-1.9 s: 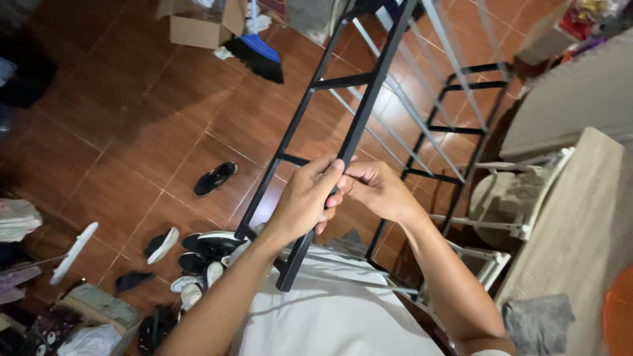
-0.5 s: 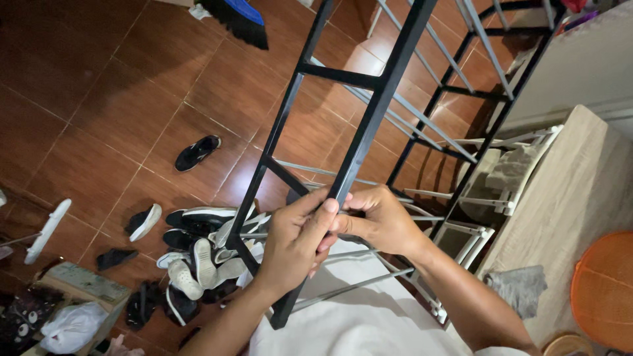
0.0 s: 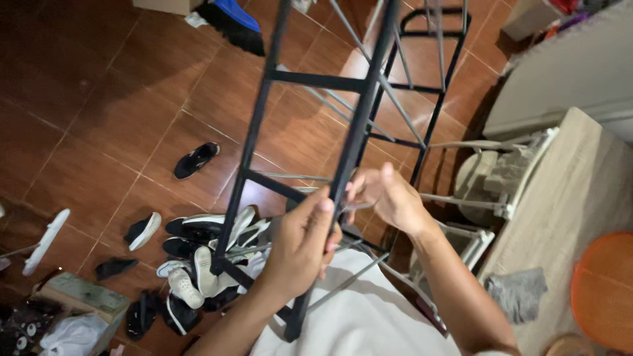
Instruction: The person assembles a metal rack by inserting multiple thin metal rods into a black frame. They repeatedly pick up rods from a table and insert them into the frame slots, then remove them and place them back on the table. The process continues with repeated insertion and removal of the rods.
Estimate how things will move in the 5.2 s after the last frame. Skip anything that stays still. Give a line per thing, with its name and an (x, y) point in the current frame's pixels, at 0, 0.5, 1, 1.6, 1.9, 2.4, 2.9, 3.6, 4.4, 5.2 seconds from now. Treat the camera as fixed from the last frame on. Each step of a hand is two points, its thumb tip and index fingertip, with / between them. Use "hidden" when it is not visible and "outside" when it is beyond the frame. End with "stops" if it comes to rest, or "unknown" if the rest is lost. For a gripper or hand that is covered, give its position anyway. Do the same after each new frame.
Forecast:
black ladder-shaped side frame: (302, 133) (329, 99) (317, 68) (316, 77) (325, 114) (328, 122) (330, 125) (313, 122) (293, 194) (298, 201)
black rack frame with silver rods: (401, 133) (349, 129) (327, 148) (363, 160) (405, 174) (408, 177) (418, 163) (394, 142) (398, 203) (400, 211)
left hand: (331, 203)/(353, 190) (339, 196)/(335, 168) (329, 147)/(313, 160) (357, 95)/(327, 127) (369, 122)/(356, 131) (372, 174)/(387, 129) (374, 169)/(387, 130) (380, 176)/(387, 138) (326, 177)/(324, 183) (328, 192)/(324, 203)
right hand: (390, 174)/(356, 203) (378, 148)/(372, 151) (459, 111)/(437, 96) (360, 159)/(363, 133) (357, 152)/(351, 147) (369, 165)/(364, 167) (374, 158)/(366, 158) (444, 159)/(388, 154) (322, 202)/(312, 203) (318, 220)/(311, 216)

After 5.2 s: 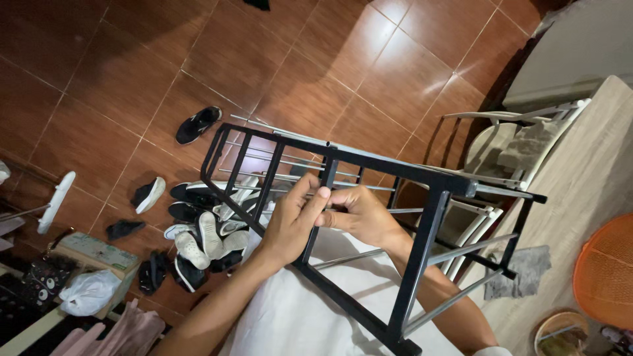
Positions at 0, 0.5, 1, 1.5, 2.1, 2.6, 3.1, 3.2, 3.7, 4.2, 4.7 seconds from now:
black ladder-shaped side frame: (295, 198) (296, 203) (297, 197) (269, 177) (261, 150) (306, 126) (310, 119) (310, 117) (300, 109) (304, 101) (308, 102)
black rack frame with silver rods: (405, 213) (416, 206) (409, 192) (328, 172) (351, 174) (389, 195) (389, 203) (386, 203) (367, 192) (377, 189) (351, 191)
left hand: (327, 190)/(324, 200) (338, 201)/(330, 196) (336, 188)/(330, 182) (328, 169)/(323, 173) (311, 134)/(313, 139) (348, 187)/(335, 166) (373, 233)/(357, 186) (372, 225)/(362, 180) (368, 223)/(355, 182) (368, 206)/(360, 178) (382, 204)/(373, 170)
right hand: (316, 218)/(309, 211) (324, 228)/(323, 227) (330, 227)/(333, 204) (346, 224)/(348, 183) (398, 249)/(387, 232) (351, 200)/(348, 195) (382, 209)/(352, 202) (385, 205)/(356, 196) (365, 206)/(355, 194) (383, 207)/(363, 205) (386, 199)/(364, 174)

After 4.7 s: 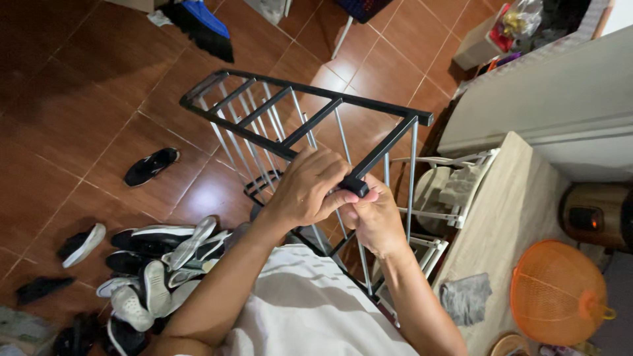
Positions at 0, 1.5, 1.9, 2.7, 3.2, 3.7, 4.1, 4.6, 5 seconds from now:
black ladder-shaped side frame: (295, 117) (278, 131) (248, 146) (286, 96) (269, 144) (278, 154) (285, 174) (287, 181) (291, 178)
black rack frame with silver rods: (331, 193) (326, 211) (336, 209) (306, 171) (347, 140) (359, 109) (354, 117) (340, 109) (356, 119)
left hand: (359, 200)/(349, 173) (328, 160)/(313, 145) (303, 138)/(289, 123) (305, 138)/(289, 141) (322, 134)/(320, 154) (332, 157)/(331, 174) (332, 170)/(335, 186) (337, 169)/(337, 188) (309, 151)/(314, 159)
right hand: (362, 197)/(340, 183) (309, 173)/(303, 183) (287, 168)/(283, 155) (338, 145)/(329, 165) (363, 151)/(356, 149) (366, 141)/(352, 134) (360, 145)/(354, 137) (355, 131)/(348, 133) (363, 152)/(355, 143)

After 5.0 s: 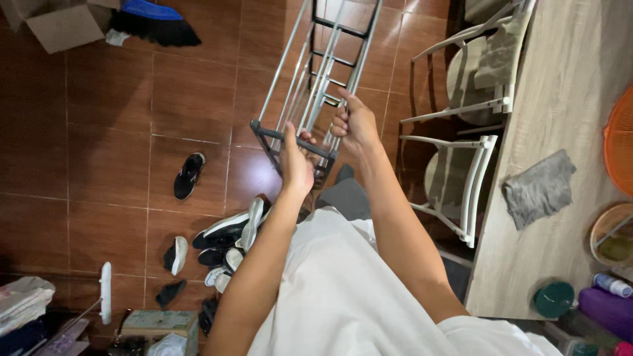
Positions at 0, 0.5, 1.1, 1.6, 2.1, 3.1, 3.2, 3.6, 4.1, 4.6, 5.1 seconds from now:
black ladder-shaped side frame: (287, 160) (313, 181) (305, 195) (300, 198) (291, 196) (291, 190) (287, 188) (290, 184) (274, 167) (280, 192) (272, 165)
black rack frame with silver rods: (324, 64) (343, 89) (348, 93) (321, 92) (309, 87) (280, 82) (277, 83) (304, 88) (329, 76) (330, 89) (369, 69)
left hand: (289, 127)/(301, 130) (302, 146)/(322, 155) (323, 159)/(331, 172) (311, 168)/(319, 177) (302, 171)/(312, 180) (308, 167)/(318, 173) (313, 168)/(320, 171) (329, 192)/(329, 194) (320, 148)/(316, 159) (329, 166)/(324, 172) (324, 192)/(301, 182)
right hand: (349, 97)/(338, 89) (375, 105)/(388, 92) (344, 116)/(333, 118) (323, 119)/(311, 125) (311, 121)/(301, 124) (307, 109)/(298, 115) (308, 107)/(306, 112) (299, 123)/(288, 123) (330, 103)/(323, 113) (338, 108)/(333, 118) (385, 62)/(371, 71)

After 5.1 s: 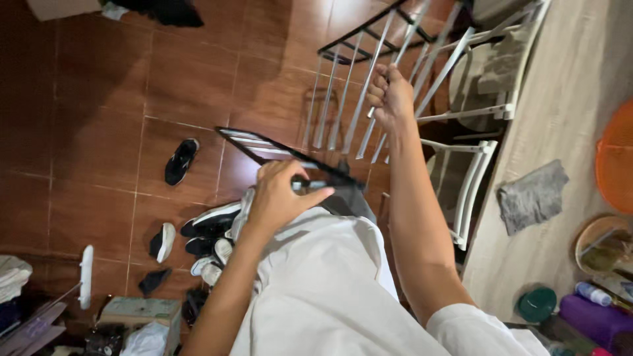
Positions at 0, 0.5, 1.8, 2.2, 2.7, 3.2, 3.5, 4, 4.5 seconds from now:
black ladder-shaped side frame: (277, 158) (265, 123) (525, 103) (528, 127) (532, 153) stops
black rack frame with silver rods: (381, 69) (371, 83) (425, 149) (443, 141) (487, 117) (494, 94) (515, 85) (448, 114) (428, 90)
thin silver metal rod: hidden hidden hidden hidden (471, 121) (466, 127) (490, 160) (444, 213) (370, 192)
left hand: (328, 190)/(305, 178) (243, 140)/(239, 125) outside/(495, 1) (551, 23)/(548, 27) (505, 50)/(485, 43) (508, 37)/(491, 42) (522, 50)/(500, 47) (433, 92)/(418, 91) (391, 110)/(376, 102)
right hand: (397, 63)/(383, 71) (388, 114)/(383, 115) (398, 172)/(390, 172) (410, 167)/(400, 168) (459, 155)/(444, 153) (464, 168)/(446, 169) (486, 130)/(481, 135) (410, 141)/(416, 159) (360, 157)/(344, 177)

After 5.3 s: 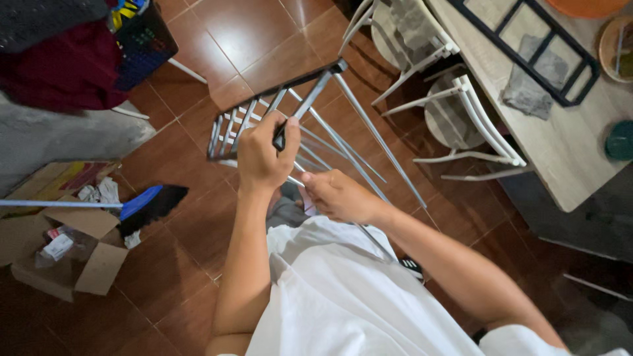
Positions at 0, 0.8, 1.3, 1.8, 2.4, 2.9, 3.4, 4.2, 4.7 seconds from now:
black rack frame with silver rods: (307, 133) (294, 132) (280, 141) (280, 130) (298, 128) (303, 131) (274, 111) (347, 58) hidden
thin silver metal rod: (346, 213) (369, 204) (352, 173) (356, 143) (353, 159) (340, 182) (416, 178) (591, 153) (592, 94)
left hand: (295, 118)/(289, 131) (329, 78)/(301, 106) (308, 58)/(277, 93) (298, 44)/(280, 77) (325, 63)/(302, 90) (303, 75)/(283, 105) outside/(220, 26) (313, 17)/(299, 39) unknown
right hand: (306, 174)/(314, 200) (334, 132)/(344, 164) (312, 107)/(315, 134) (306, 112)/(323, 127) (315, 119)/(323, 135) (316, 133)/(315, 157) (372, 140)/(382, 147) (624, 170)/(622, 171) (576, 125)/(577, 120)

